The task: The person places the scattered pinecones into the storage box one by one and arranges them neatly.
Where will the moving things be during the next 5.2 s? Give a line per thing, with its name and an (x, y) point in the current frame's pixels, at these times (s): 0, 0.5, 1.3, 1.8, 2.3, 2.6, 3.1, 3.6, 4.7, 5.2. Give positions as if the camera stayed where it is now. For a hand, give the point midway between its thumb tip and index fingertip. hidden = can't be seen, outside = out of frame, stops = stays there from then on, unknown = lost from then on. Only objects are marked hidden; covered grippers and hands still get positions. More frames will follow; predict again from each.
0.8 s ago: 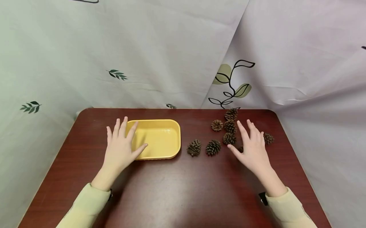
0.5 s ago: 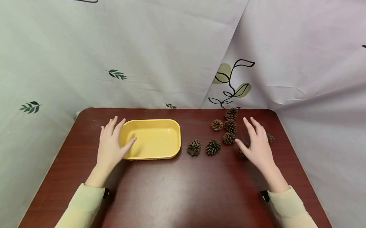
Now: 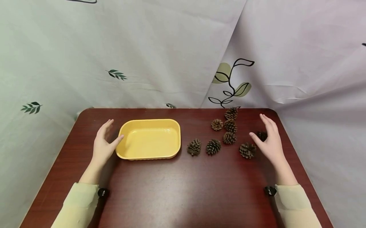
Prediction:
brown pinecone: (262, 136) (262, 136) (262, 136) (263, 136) (262, 135) (260, 134) (254, 126) (240, 121) (194, 123) (174, 128)
right hand: (255, 125) (267, 128) (270, 136) (269, 138) (269, 138) (267, 135) (260, 127) (246, 121) (197, 121) (176, 125)

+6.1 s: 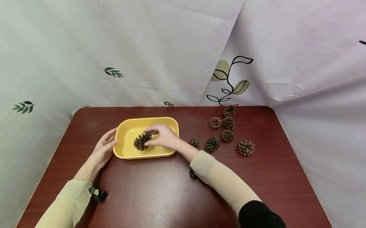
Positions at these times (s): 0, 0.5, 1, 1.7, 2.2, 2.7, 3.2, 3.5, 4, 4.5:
brown pinecone: (142, 142) (133, 146) (129, 148) stops
right hand: (140, 139) (128, 144) (122, 148) (122, 148) (127, 141) (144, 132) (169, 127) (180, 128) (191, 135) (194, 140)

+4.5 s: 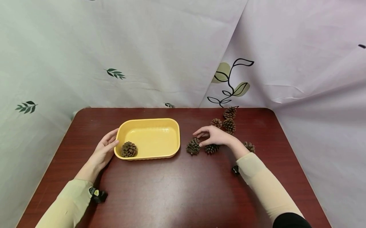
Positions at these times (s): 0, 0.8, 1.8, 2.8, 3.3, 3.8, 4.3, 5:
brown pinecone: (193, 147) (194, 147) (194, 147) (195, 141) (192, 133) (180, 131) (170, 130) (153, 137)
right hand: (195, 141) (194, 145) (195, 143) (194, 137) (191, 130) (178, 127) (168, 126) (149, 134)

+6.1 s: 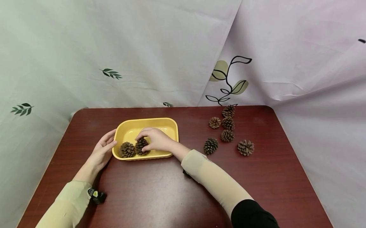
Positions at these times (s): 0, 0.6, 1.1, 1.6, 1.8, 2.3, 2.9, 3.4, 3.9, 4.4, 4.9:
right hand: (134, 146) (133, 150) (132, 150) (133, 146) (134, 145) (146, 139) (173, 136) (194, 140) (204, 146) stops

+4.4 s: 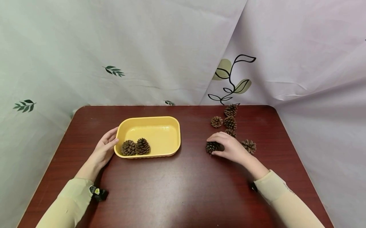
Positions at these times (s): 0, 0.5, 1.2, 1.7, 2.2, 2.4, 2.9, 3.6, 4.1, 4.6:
brown pinecone: (213, 147) (211, 147) (210, 142) (200, 134) (186, 132) (179, 132) (168, 135) (156, 141) (156, 143) (156, 146)
right hand: (208, 148) (208, 147) (208, 142) (198, 136) (184, 131) (177, 131) (164, 134) (151, 141) (150, 144) (151, 147)

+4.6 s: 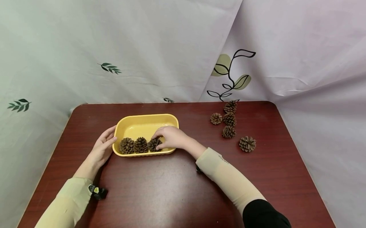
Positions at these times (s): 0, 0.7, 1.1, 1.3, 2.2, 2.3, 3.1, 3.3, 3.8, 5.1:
right hand: (149, 145) (149, 144) (152, 139) (157, 136) (189, 132) (193, 132) (219, 132) (225, 132) (240, 137) (247, 144)

